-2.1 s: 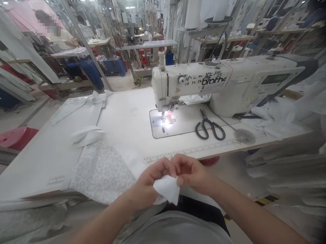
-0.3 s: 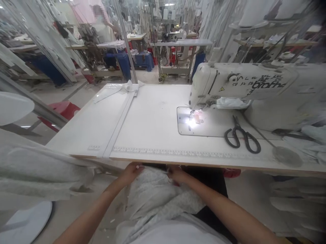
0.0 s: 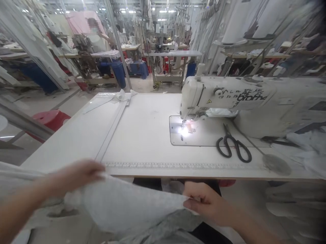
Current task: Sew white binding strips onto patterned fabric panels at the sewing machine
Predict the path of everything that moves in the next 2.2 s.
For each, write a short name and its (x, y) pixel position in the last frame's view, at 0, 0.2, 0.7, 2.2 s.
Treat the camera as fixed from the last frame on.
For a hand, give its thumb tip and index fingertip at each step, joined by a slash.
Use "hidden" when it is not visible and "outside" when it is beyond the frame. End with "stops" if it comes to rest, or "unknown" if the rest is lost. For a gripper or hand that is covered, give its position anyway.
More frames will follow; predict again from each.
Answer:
pale leopard-print fabric panel: (130, 207) (135, 152) (154, 166) (153, 163)
right hand: (181, 201)/(187, 210) (171, 187)/(179, 195) unknown

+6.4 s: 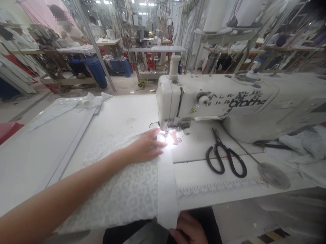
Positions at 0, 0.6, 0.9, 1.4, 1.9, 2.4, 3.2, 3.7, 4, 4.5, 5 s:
pale leopard-print fabric panel: (125, 186) (135, 181) (137, 184) (135, 194) (119, 195) (124, 167) (131, 164) (129, 154) (125, 161) (129, 167) (131, 166)
white binding strip: (167, 184) (169, 191) (169, 191) (169, 197) (167, 210) (165, 175) (166, 169) (165, 166) (166, 172) (170, 175) (171, 175)
left hand: (162, 152)/(167, 145) (143, 171)/(142, 153) (142, 170)/(142, 153) (147, 179)/(149, 164) (163, 208)/(168, 186) (163, 175)/(166, 157) (159, 132)/(159, 125) (121, 156)/(114, 148) outside outside outside
right hand: (173, 230)/(167, 232) outside outside outside outside (179, 211)/(172, 220) (171, 150)/(166, 153) (184, 225)/(176, 216) (176, 230)/(174, 236) (186, 243)/outside outside

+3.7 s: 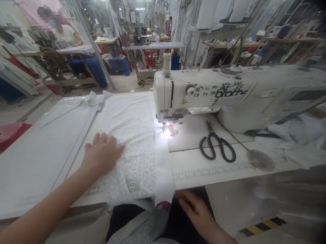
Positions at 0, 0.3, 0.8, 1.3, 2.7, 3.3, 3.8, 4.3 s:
pale leopard-print fabric panel: (130, 146) (127, 149) (130, 154) (132, 153) (126, 147) (128, 135) (130, 130) (133, 119)
white binding strip: (162, 156) (163, 160) (166, 162) (167, 162) (165, 162) (161, 142) (159, 132) (156, 118)
left hand: (123, 147)/(117, 141) (155, 227)/(156, 227) (161, 223)/(172, 220) (169, 226)/(178, 224) (162, 179)/(167, 165) (160, 159)/(164, 150) (160, 153)/(163, 142) (158, 140)/(162, 134)
right hand: (179, 203)/(172, 197) (171, 205)/(170, 211) (179, 214)/(176, 216) (177, 228)/(179, 237) (182, 222)/(172, 227) (173, 175)/(167, 182) (167, 150)/(165, 156) (165, 136)/(163, 141)

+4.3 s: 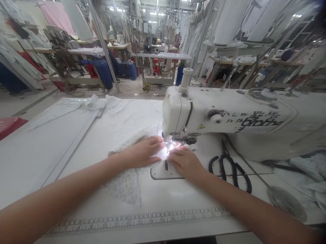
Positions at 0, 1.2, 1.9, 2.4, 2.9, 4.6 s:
pale leopard-print fabric panel: (135, 132) (135, 131) (131, 132) (88, 134) (71, 142) (100, 139)
white binding strip: (161, 132) (163, 134) (160, 133) (111, 149) (76, 167) (89, 166)
left hand: (162, 161)/(167, 153) (162, 152)/(168, 153) (161, 154)/(167, 152) (73, 170)/(77, 171) (78, 148)/(80, 144) unknown
right hand: (170, 158)/(167, 162) (175, 161)/(171, 159) (177, 160)/(172, 158) (144, 178)/(133, 164) (103, 205)/(107, 172) (172, 175)/(169, 159)

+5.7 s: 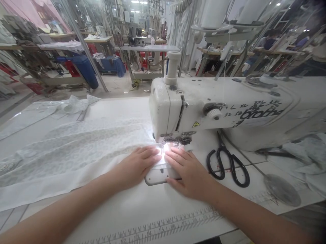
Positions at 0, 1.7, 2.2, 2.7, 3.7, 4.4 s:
pale leopard-print fabric panel: (84, 155) hidden (29, 173) outside outside hidden
white binding strip: (74, 186) hidden hidden hidden outside hidden
black scissors: (225, 156) (225, 156) (210, 195) outside (232, 170) (232, 170)
right hand: (168, 178)/(164, 157) (228, 170)/(234, 162) (204, 211)/(210, 201) outside outside unknown

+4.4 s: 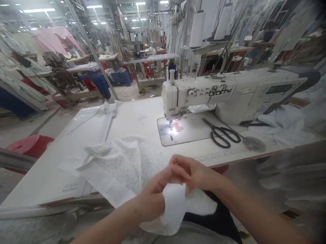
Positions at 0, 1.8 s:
pale leopard-print fabric panel: (125, 168) (101, 203)
left hand: (183, 193)/(183, 188) (143, 195)/(144, 196)
right hand: (179, 196)/(176, 175) (167, 223)/(163, 229)

